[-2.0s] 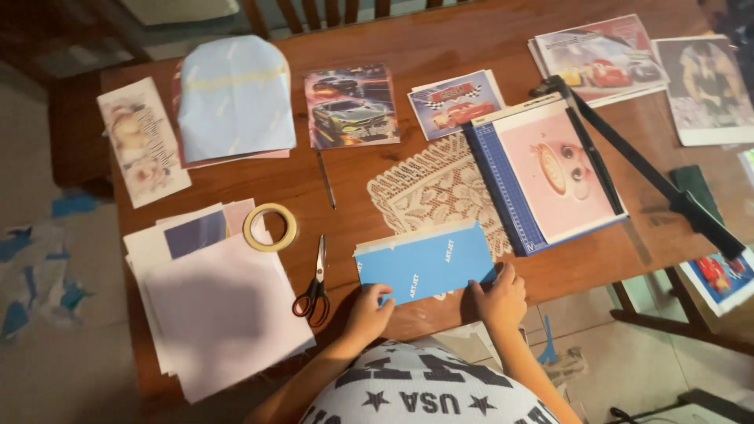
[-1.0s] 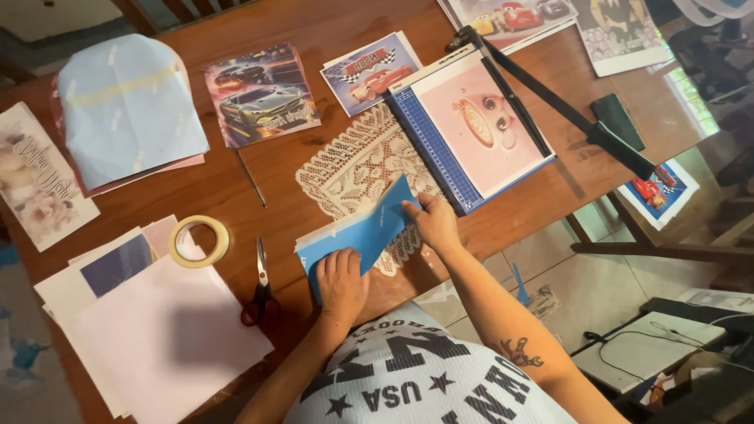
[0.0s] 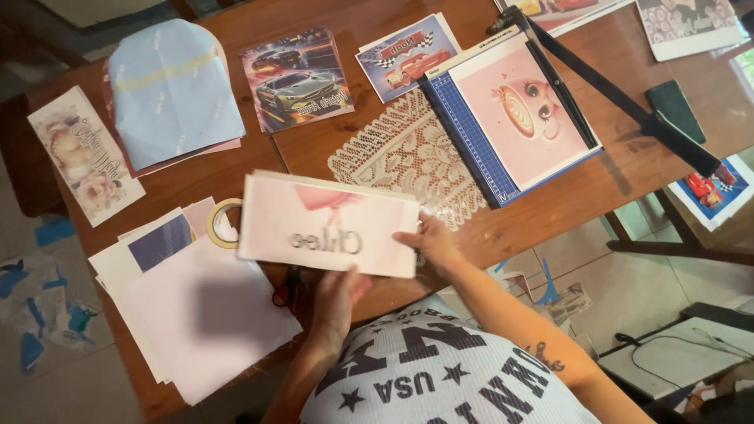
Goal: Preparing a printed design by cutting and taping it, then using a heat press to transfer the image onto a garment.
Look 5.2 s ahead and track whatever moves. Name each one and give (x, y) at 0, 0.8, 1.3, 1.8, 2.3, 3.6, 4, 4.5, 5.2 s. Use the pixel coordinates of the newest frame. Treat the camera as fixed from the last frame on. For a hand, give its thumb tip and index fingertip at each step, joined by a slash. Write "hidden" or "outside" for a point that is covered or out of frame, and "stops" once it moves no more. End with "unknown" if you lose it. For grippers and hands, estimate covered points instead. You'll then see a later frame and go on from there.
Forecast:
blue-backed paper strip printed Chloe: (330, 225) (393, 239) (407, 242) stops
pink coffee cup character print: (524, 113) (524, 113) (524, 113) (524, 113) (524, 113) (524, 113) (523, 108) (694, 144) (618, 168)
paper guillotine's black blade arm: (613, 94) (613, 94) (613, 94) (629, 87) (690, 43) (645, 54) stops
left hand: (357, 260)/(357, 260) (306, 192)/(284, 169) (466, 204)/(458, 168) (539, 196)/(555, 161) (531, 197)/(549, 163) (529, 191)/(550, 162) (513, 174)/(489, 150) (572, 197)/(568, 182) (533, 178)/(536, 183)
right hand: (394, 236)/(400, 220) (447, 222)/(471, 203) (597, 198)/(615, 200) (647, 134)/(672, 120) (697, 70)/(728, 43) (641, 87)/(652, 72) (602, 132)/(593, 139) outside (714, 169)/outside

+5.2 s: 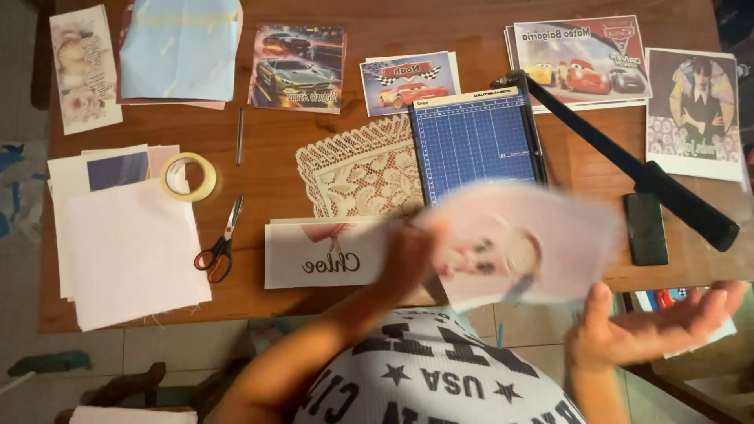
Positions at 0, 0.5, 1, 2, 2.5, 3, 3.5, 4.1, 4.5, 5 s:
pink coffee cup character print: (518, 247) (340, 148) (326, 161) (328, 175) stops
left hand: (440, 229)/(447, 236) (271, 183)/(269, 183) (272, 205)/(271, 209) (282, 223)/(281, 206) (282, 219)/(280, 202) (285, 221)/(280, 203) stops
right hand: (594, 280)/(690, 288) (401, 206)/(408, 203) (390, 202)/(396, 204) (386, 219)/(396, 223) stops

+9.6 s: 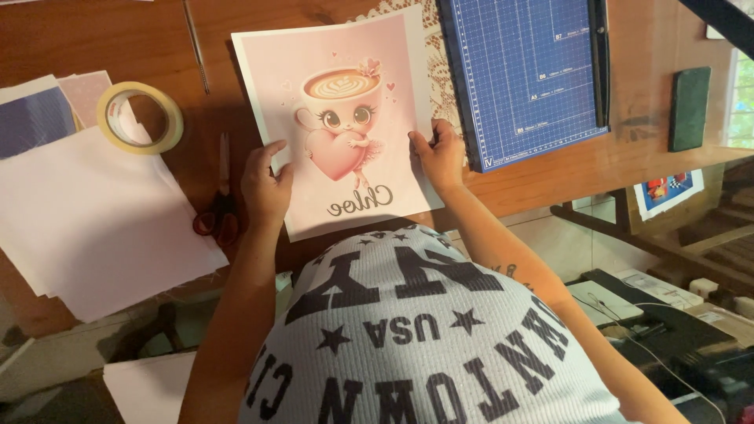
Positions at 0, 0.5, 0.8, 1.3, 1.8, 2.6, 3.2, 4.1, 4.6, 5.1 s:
blue-backed paper strip printed Chloe: (358, 197) (358, 197) (358, 197) (357, 194) (358, 197) (358, 202) (358, 202) (329, 201) (309, 191) (293, 186)
pink coffee cup character print: (336, 88) (336, 89) (336, 88) (335, 91) (337, 94) (344, 106) (344, 106) (338, 107) (333, 101) (353, 103)
left hand: (291, 165)/(282, 143) (291, 166)/(282, 144) (290, 165)/(282, 143) (301, 162)/(285, 139) (320, 198)/(293, 164) (218, 145)/(192, 125) outside outside outside outside
right hand: (416, 135)/(427, 136) (415, 135)/(427, 136) (413, 134)/(427, 132) (404, 135)/(422, 114) (405, 175)/(406, 146) (406, 178)/(419, 148) (402, 177)/(415, 148) (369, 185)/(388, 157) (352, 182)/(349, 141) (348, 181)/(359, 142)

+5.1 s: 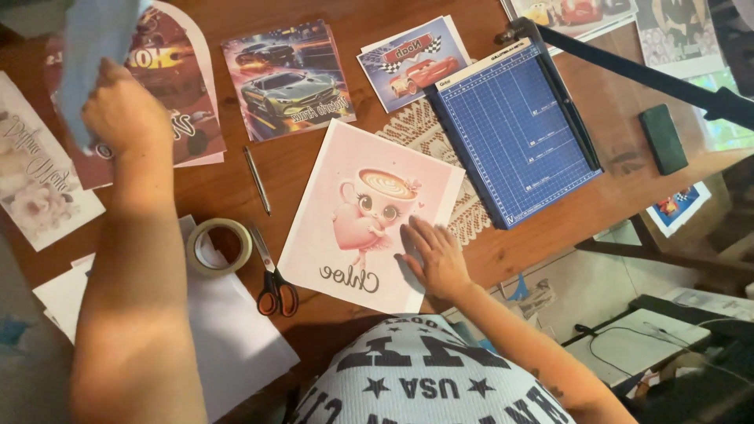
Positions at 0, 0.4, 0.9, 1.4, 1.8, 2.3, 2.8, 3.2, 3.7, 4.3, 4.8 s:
blue-backed paper strip printed Chloe: (351, 274) (340, 266) (320, 259) stops
pink coffee cup character print: (384, 194) (408, 209) (415, 215) stops
light blue rounded paper template: (94, 59) (283, 136) (404, 255) (399, 240) (387, 237) (378, 233) stops
left hand: (121, 75)/(109, 67) (285, 230)/(282, 203) (405, 325)/(408, 308) (368, 314)/(371, 293) (393, 244)/(368, 219) (395, 234)/(366, 210) (394, 230)/(365, 208) stops
right hand: (399, 261)/(402, 226) (399, 297)/(410, 253) (478, 219)/(464, 221) (453, 235)/(461, 231) (445, 237)/(455, 231) (441, 238)/(451, 233) stops

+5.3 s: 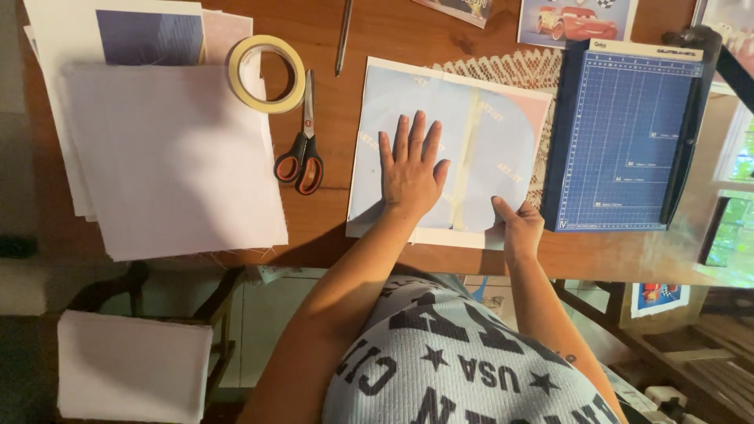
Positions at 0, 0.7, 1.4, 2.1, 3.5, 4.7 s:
light blue rounded paper template: (445, 152) (446, 152) (442, 156) (438, 160) (437, 161) (424, 156)
left hand: (448, 161)/(438, 124) (448, 163)/(438, 125) (452, 166)/(438, 126) (454, 172)/(447, 129) (453, 175)/(449, 131) (469, 180)/(492, 138)
right hand: (490, 195)/(498, 199) (490, 197)/(499, 201) (493, 200)/(502, 205) (462, 188)/(484, 153) (456, 101)/(467, 89) (449, 125)/(450, 113)

